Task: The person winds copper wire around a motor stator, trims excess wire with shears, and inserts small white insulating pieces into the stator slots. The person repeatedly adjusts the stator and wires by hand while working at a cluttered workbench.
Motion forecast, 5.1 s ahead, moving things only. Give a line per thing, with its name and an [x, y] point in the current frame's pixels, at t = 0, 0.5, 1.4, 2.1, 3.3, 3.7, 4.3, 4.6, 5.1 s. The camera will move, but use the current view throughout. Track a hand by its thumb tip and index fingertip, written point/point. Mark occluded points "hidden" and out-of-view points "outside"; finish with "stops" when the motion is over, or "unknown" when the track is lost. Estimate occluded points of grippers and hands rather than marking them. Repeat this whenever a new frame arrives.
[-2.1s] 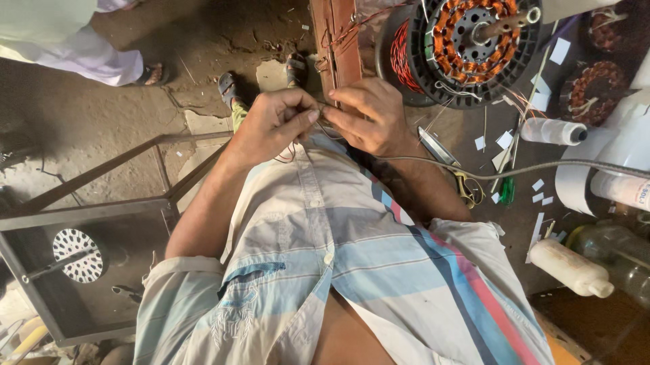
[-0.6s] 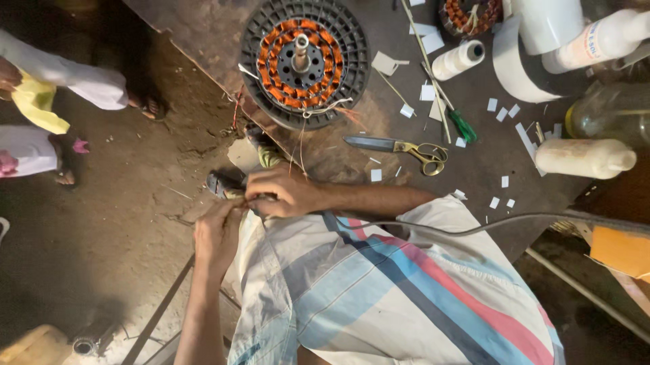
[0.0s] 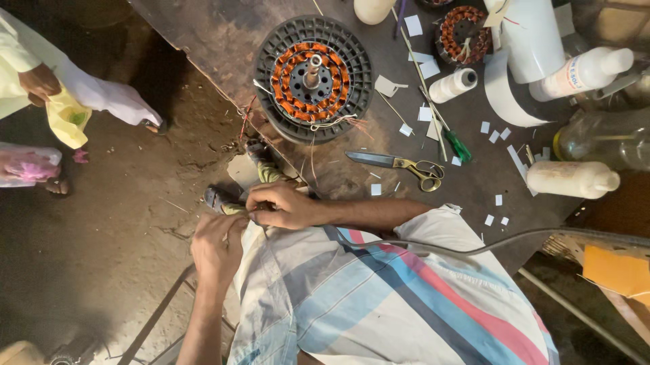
copper-wound motor stator: [310, 82] [310, 82] [310, 82] [310, 82] [303, 83] [292, 85] [268, 170] [273, 180] [281, 177]
red and black lead wire: [247, 214] [241, 215] [213, 223] [242, 225] [290, 92] [293, 96] [372, 108] [373, 125] [372, 131]
left hand: [236, 220]/[240, 213] [226, 221]/[232, 217] [211, 230]/[210, 226] [232, 236]/[229, 227] [331, 219]/[325, 152] [301, 172]/[209, 98] [297, 243]/[274, 158] [310, 247]/[222, 127] [324, 235]/[237, 130]
right hand: [255, 216]/[256, 215] [247, 215]/[247, 215] [220, 234]/[202, 218] [248, 233]/[246, 221] [320, 90]/[316, 79] [325, 74]/[317, 73] [390, 92]/[392, 83] [393, 105]/[387, 107] [398, 131]/[379, 126]

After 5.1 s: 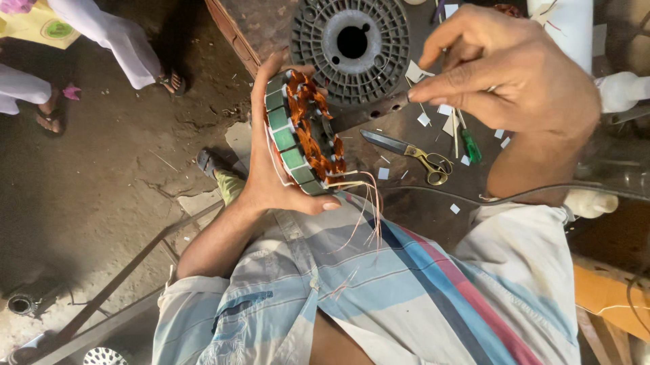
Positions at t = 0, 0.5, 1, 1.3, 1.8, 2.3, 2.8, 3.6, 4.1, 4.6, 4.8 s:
copper-wound motor stator: [303, 132] [312, 134] [313, 138] [309, 140] [264, 128] [246, 125] [272, 104] [284, 109] [292, 117] [289, 119] [286, 121]
red and black lead wire: [411, 95] [415, 101] [456, 82] [450, 80] [383, 77] [359, 60] [385, 11] [390, 19] [397, 16] [386, 20] [407, 26]
brass-handled shears: [410, 150] [410, 150] [410, 150] [410, 150] [410, 150] [418, 151] [424, 137] [426, 136] [419, 144] [408, 137] [408, 131]
left hand: [338, 198]/[269, 68] [344, 197]/[279, 71] [353, 201]/[280, 78] [345, 202]/[268, 85] [294, 203]/[293, 152] [286, 196]/[276, 164] [326, 162]/[221, 48] [351, 164]/[214, 66] [365, 167]/[222, 82] [363, 165]/[218, 92] [353, 177]/[214, 73]
right hand: [437, 101]/[421, 90] [417, 114]/[423, 90] [429, 108]/[422, 86] [544, 85]/[565, 59] [470, 148]/[479, 136] [434, 155]/[442, 142] [419, 152]/[425, 131] [393, 138]/[418, 117] [388, 141]/[421, 125] [379, 138]/[407, 133] [374, 134]/[400, 128]

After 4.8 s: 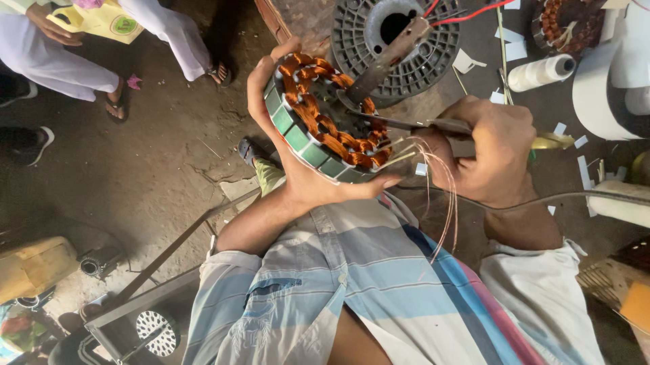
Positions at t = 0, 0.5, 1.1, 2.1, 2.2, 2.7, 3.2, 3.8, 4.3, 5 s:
copper-wound motor stator: [327, 117] [339, 110] [407, 50] [398, 24] stops
red and black lead wire: [465, 13] [499, 21] outside outside outside outside outside outside outside outside
brass-handled shears: [457, 129] [463, 155] [470, 185] stops
left hand: [393, 176]/[259, 70] [378, 175]/[294, 54] [384, 102]/outside [387, 38]/[395, 6] [388, 34]/[395, 6] [389, 35]/[387, 16] [388, 36]/[388, 17] [391, 35]/[389, 16] [391, 33]/[389, 12] [385, 31]/[392, 21]
right hand: [418, 131]/[447, 125] [455, 144]/[462, 136] [470, 31]/[453, 19] [399, 0]/[410, 1] [398, 1]/[411, 2] outside outside outside outside outside

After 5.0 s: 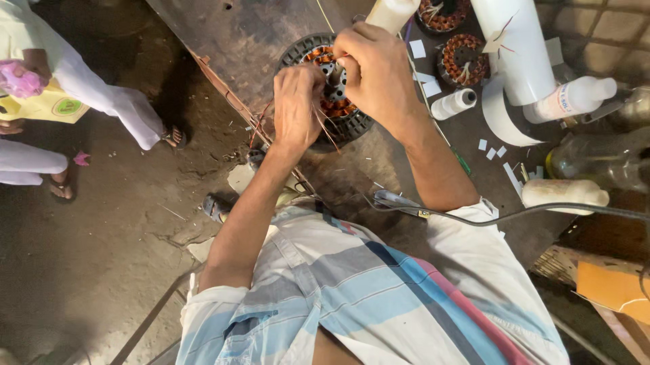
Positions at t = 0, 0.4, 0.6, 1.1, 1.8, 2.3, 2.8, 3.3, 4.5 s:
copper-wound motor stator: [326, 83] [330, 84] [327, 86] [329, 84] [329, 93] stops
red and black lead wire: [338, 62] [344, 62] [343, 63] [341, 65] [338, 85] [339, 89] [337, 93] [336, 93] [334, 101]
left hand: [316, 89]/[319, 82] [318, 94]/[320, 88] [317, 98]/[319, 92] [325, 98]/[323, 96] [335, 135]/[297, 66] [339, 135]/[309, 76] [309, 120]/[316, 92] [337, 103]/[326, 97] [319, 130]/[312, 126]
right hand: [350, 53]/[350, 50] [348, 63]/[345, 57] [345, 63]/[343, 58] [349, 91]/[349, 74] [333, 104]/[335, 101] [331, 112]/[334, 113] [330, 109]/[336, 104] [330, 111]/[341, 104] [356, 97]/[355, 96]

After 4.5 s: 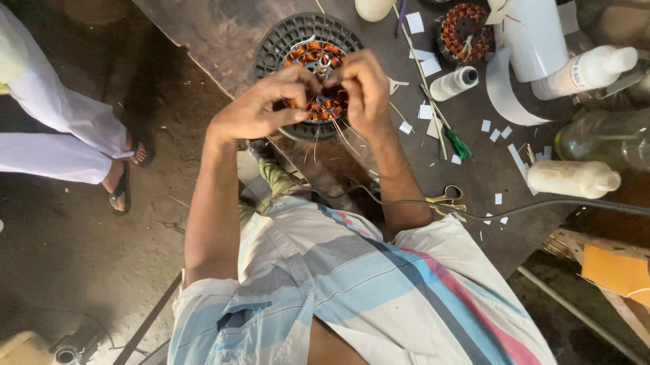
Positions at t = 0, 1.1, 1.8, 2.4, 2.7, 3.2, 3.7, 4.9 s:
red and black lead wire: [323, 83] [323, 87] [320, 93] [329, 93] [328, 98] [324, 87] [325, 59] [325, 59]
long cream insulating sleeve: [420, 79] [420, 79] [420, 79] [420, 79] [420, 79] [420, 79] [430, 91] [366, 86]
left hand: [306, 116]/[299, 112] [314, 111]/[301, 110] [307, 78]/[304, 85] [288, 70]/[290, 77] [289, 63]/[290, 71] [257, 89]/[255, 89] [246, 172]/[241, 164] [270, 205]/[270, 198]
right hand: [346, 78]/[344, 77] [334, 72]/[349, 64] [321, 104]/[328, 86] [349, 98]/[354, 93] [355, 105]/[361, 95] [344, 108]/[345, 102] [419, 123]/[425, 122] [346, 160]/[347, 148]

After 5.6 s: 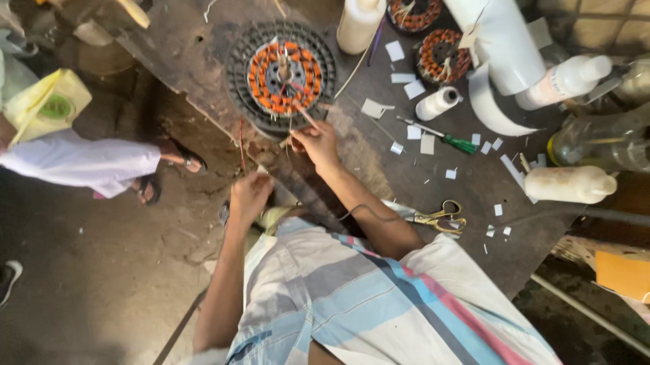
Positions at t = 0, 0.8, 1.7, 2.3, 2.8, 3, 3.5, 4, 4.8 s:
brass-handled shears: [421, 218] [420, 222] [433, 221] [328, 191] [323, 194] [364, 190] [340, 187] [336, 186] [326, 191]
long cream insulating sleeve: [348, 79] [338, 108] [325, 127] [329, 140] [322, 142] [322, 143] [318, 132] [316, 134] [323, 147]
left hand: [271, 181]/[269, 176] [296, 175]/[298, 175] [293, 170]/[298, 166] [301, 182]/[307, 182] [292, 182]/[297, 182] [292, 174]/[292, 170] [301, 174]/[304, 172] [301, 179]/[302, 178] [299, 185]/[301, 182]
right hand: [290, 133]/[297, 131] [437, 227]/[435, 214] [445, 237]/[442, 236] [351, 203]/[354, 206] [349, 212]/[356, 210] [386, 204]/[387, 207] [354, 204]/[360, 208] [357, 202]/[367, 206] [349, 207]/[352, 208]

